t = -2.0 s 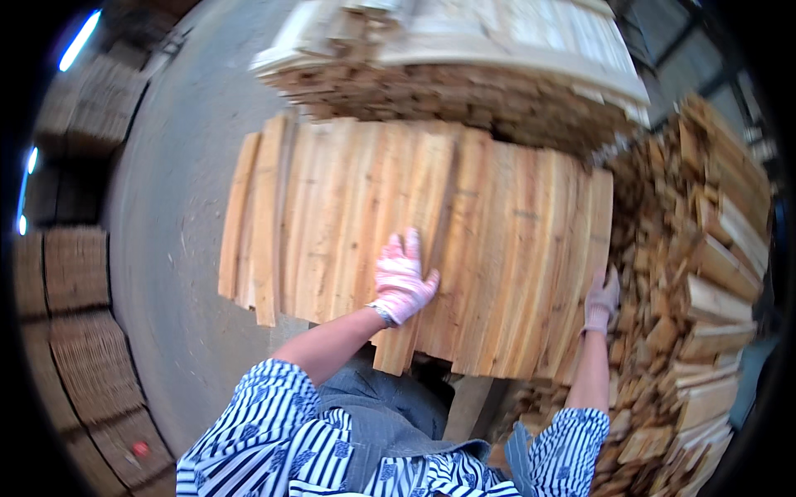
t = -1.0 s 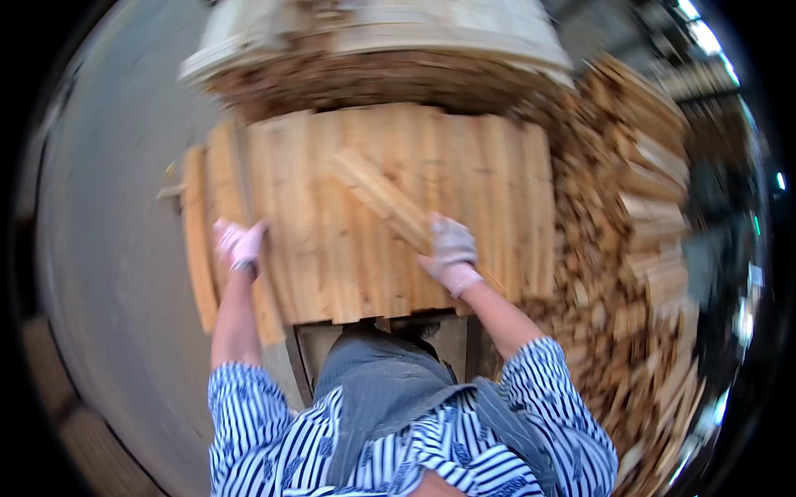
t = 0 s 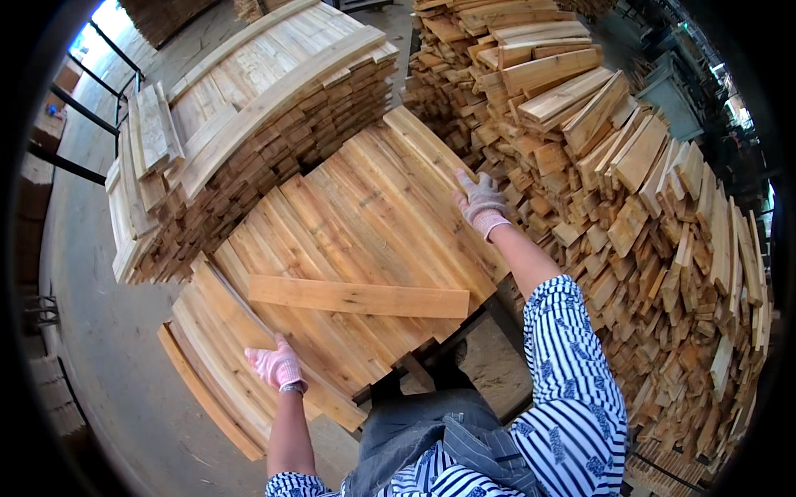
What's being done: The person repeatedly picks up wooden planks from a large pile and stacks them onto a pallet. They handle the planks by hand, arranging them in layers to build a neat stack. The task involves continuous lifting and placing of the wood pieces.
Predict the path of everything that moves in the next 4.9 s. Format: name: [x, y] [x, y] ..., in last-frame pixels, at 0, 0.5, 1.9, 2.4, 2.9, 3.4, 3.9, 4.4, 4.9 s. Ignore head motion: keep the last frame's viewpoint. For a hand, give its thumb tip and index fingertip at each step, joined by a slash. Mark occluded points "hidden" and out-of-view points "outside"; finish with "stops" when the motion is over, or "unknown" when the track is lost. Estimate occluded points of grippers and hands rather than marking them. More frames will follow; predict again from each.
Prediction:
orange-toned wooden plank: [358, 298] [357, 298] [363, 265] [328, 286] [350, 294] [377, 304] [409, 314] [396, 341] [289, 324]
pale knotty wooden plank: [454, 171] [466, 186] stops
pair of tan wooden planks: [271, 348] [269, 350] [282, 342] [268, 326] [311, 334] [366, 341] [430, 345] [392, 425] [237, 412]
narrow light wooden plank: hidden hidden hidden hidden hidden hidden [726, 408] [620, 365] [333, 299]
left hand: [276, 337]/[243, 353] [284, 332]/[259, 342] [297, 324]/[280, 331] [297, 332]/[300, 304] [358, 375]/[336, 313] [425, 318]/[373, 236] [426, 318]/[390, 264] [423, 377]/[380, 314] [346, 409]/[330, 356]
right hand: [457, 201]/[461, 178] [377, 319]/[370, 278] [400, 281]/[410, 239] [370, 323]/[369, 285] [357, 365]/[348, 310] unknown

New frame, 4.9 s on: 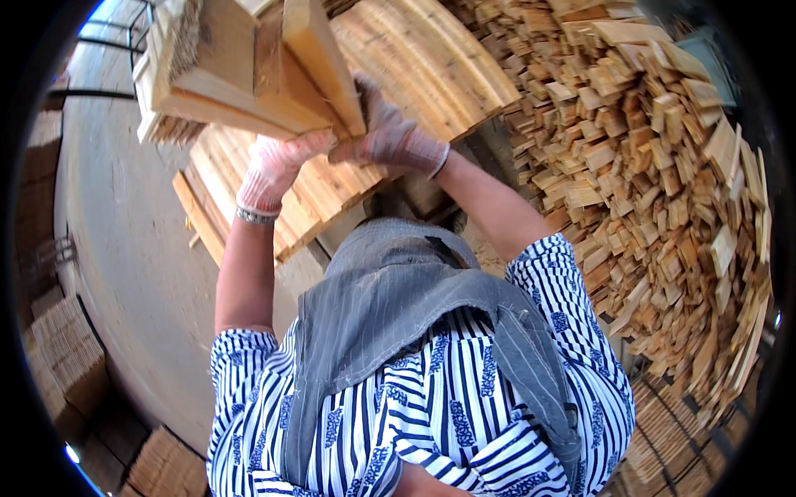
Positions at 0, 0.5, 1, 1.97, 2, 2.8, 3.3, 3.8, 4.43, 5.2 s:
orange-toned wooden plank: [289, 81] [393, 118] [463, 196] [462, 167] [461, 165] [524, 148] [490, 91] [456, 70] [446, 80] [412, 126]
pair of tan wooden planks: [226, 89] [281, 86] [229, 245] [276, 305] [280, 304] [312, 265] [311, 259] [310, 252] [220, 243] [276, 224]
narrow light wooden plank: [330, 68] [403, 92] [460, 193] [464, 165] [463, 162] [526, 143] [491, 86] [457, 65] [445, 80] [417, 116]
left hand: [325, 137]/[319, 103] [299, 92]/[297, 74] [205, 237]/[216, 224] [247, 301]/[255, 299] [251, 303]/[259, 302] [286, 261]/[298, 255] [285, 261]/[298, 249] [291, 253]/[300, 242] [231, 257]/[206, 260] [278, 226]/[269, 210]
right hand: [328, 158]/[340, 80] [377, 105]/[386, 86] [476, 172]/[464, 178] [471, 133]/[462, 136] [473, 133]/[463, 137] [525, 124]/[525, 125] [490, 98]/[493, 88] [468, 105]/[474, 67] [475, 112]/[484, 71] [471, 117]/[430, 83]

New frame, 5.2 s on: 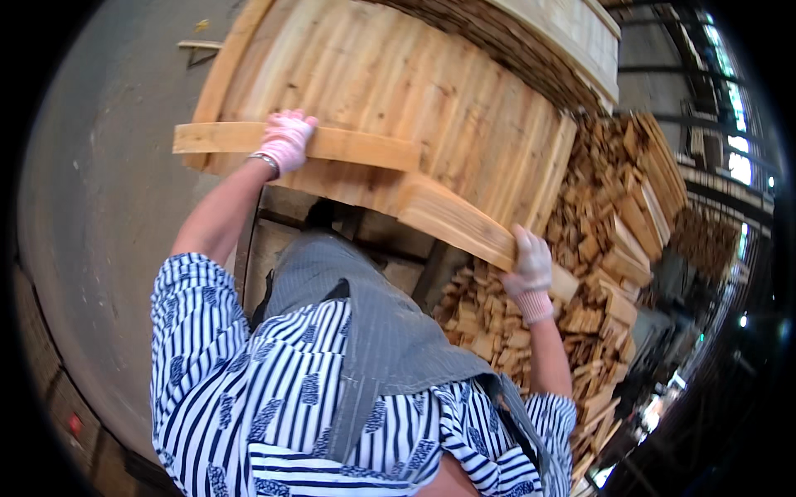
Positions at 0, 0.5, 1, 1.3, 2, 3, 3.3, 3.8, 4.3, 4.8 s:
orange-toned wooden plank: [488, 242] [454, 218] [458, 214] [458, 214] [455, 216] [468, 224] stops
pair of tan wooden planks: [298, 143] [306, 150] [307, 140] [307, 138] [376, 156] hidden hidden hidden [317, 144] [317, 144]
narrow light wooden plank: [490, 232] [467, 212] [474, 214] stops
small bunch of dark-marked planks: hidden hidden hidden hidden [580, 463] [586, 462] [561, 481] [527, 444] [570, 361] [589, 119]
small bunch of tan planks: hidden hidden hidden hidden hidden [570, 480] outside [513, 462] [571, 395] [603, 185]
left hand: [299, 146]/[309, 127] [286, 158]/[299, 121] [287, 154]/[295, 117] [285, 152]/[294, 115] [331, 148]/[345, 120] [476, 289]/[495, 276] [533, 455]/[532, 439] [496, 461]/[497, 453] [514, 385]/[554, 361] [547, 195]/[566, 127]
right hand: [505, 264]/[519, 227] [463, 217]/[462, 202] [467, 220]/[467, 202] [465, 220]/[465, 203] [453, 207]/[459, 196] [564, 474]/[578, 478] [526, 490]/outside [491, 481]/[488, 496] [537, 385]/[558, 372] [519, 162]/[551, 134]

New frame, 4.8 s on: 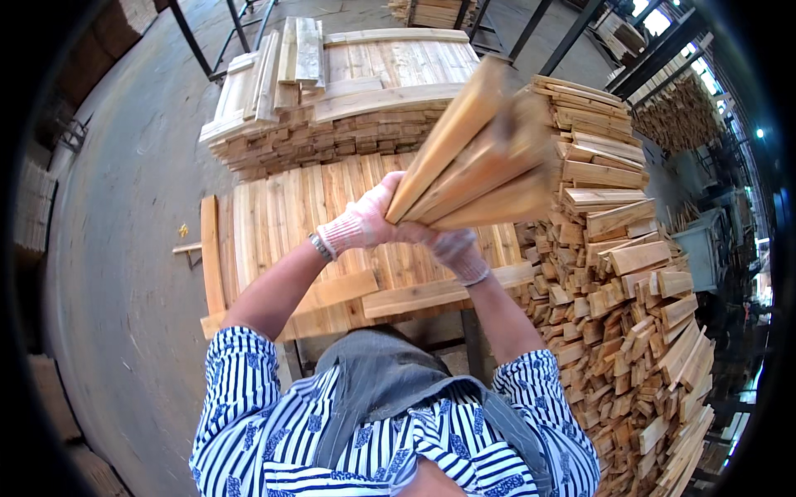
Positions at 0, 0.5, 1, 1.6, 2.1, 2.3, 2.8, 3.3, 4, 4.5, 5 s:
small bunch of dark-marked planks: [435, 149] [312, 133] [259, 208] [262, 207] [264, 209] [263, 210] [312, 184] hidden hidden hidden hidden
small bunch of tan planks: [485, 186] [406, 112] [446, 221] [445, 191] [417, 177] [414, 175] [422, 165] hidden hidden hidden hidden
large bundle of wooden planks: hidden hidden hidden hidden hidden hidden hidden [667, 484] outside [676, 475] [671, 477]
left hand: [435, 241]/[422, 174] [323, 188]/[308, 136] [265, 207]/[269, 193] [260, 216]/[266, 194] [260, 220]/[264, 196] [255, 224]/[258, 197] [293, 194]/[292, 165] [471, 302]/[477, 279] [636, 435]/[652, 439] [684, 472]/[694, 456] [682, 496]/[684, 484]
right hand: [401, 235]/[416, 191] [393, 194]/[397, 145] [447, 235]/[448, 203] [453, 202]/[439, 173] [417, 175]/[410, 171] [410, 175]/[403, 169] [368, 238]/[379, 202] [539, 409]/[535, 412] outside unknown

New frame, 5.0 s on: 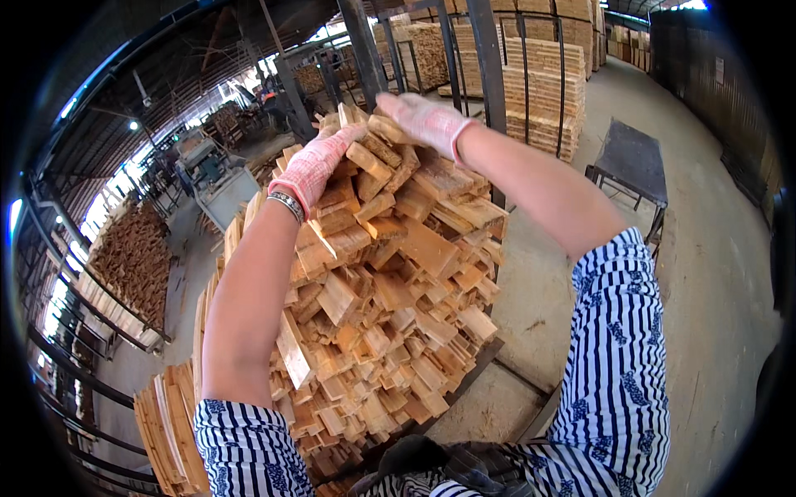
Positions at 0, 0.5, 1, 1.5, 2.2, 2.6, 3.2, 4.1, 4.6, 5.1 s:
large bundle of wooden planks: [371, 155] [378, 162] [374, 157] [368, 166] [375, 220] [377, 242] [401, 287] outside outside outside
wide wooden plank: hidden [353, 140] [349, 134] [338, 140] [368, 211] [381, 246] [391, 305] outside outside outside
left hand: [358, 126]/[354, 132] [341, 138]/[343, 141] [347, 140]/[347, 141] [334, 144]/[340, 147] [326, 232]/[324, 208] [360, 213]/[325, 205] [389, 347]/[362, 298] outside outside outside
right hand: [378, 101]/[394, 103] [389, 94]/[377, 91] [390, 118]/[381, 79] [356, 141]/[360, 151] [399, 228]/[408, 201] [393, 202]/[419, 203] [438, 328]/[427, 312] outside outside outside

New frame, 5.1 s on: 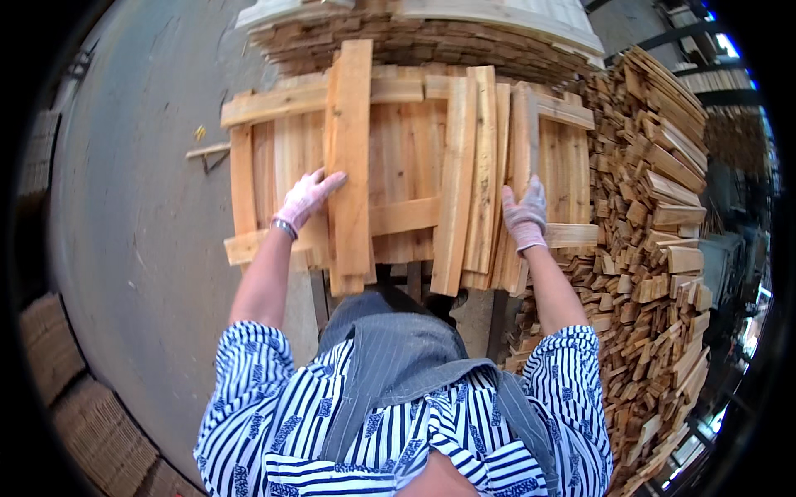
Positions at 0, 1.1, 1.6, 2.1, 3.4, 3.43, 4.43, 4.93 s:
wide wooden plank: [353, 162] [287, 179] [281, 183] [282, 180] [283, 184] [286, 183] [242, 191] [238, 187]
golden wooden plank: [341, 186] [345, 180] [307, 175] [312, 174] [310, 178] [313, 177] [263, 183] [262, 183]
wooden plank with dark streaks: [454, 186] [454, 186] [454, 186] [464, 180] [396, 148] [386, 151] [285, 172] [285, 174]
left hand: [341, 176]/[322, 174] [304, 190]/[265, 178] [275, 182]/[263, 179] [279, 178]/[264, 174] [281, 182]/[266, 178] [283, 182]/[267, 178] [242, 183]/[233, 180] [239, 185]/[233, 178]
right hand: [505, 187]/[538, 174] [353, 163]/[382, 147] [309, 158]/[335, 138] [451, 163]/[467, 132] [397, 137]/[420, 120] [380, 142]/[404, 125] [278, 179]/[310, 151] [275, 187]/[305, 157]

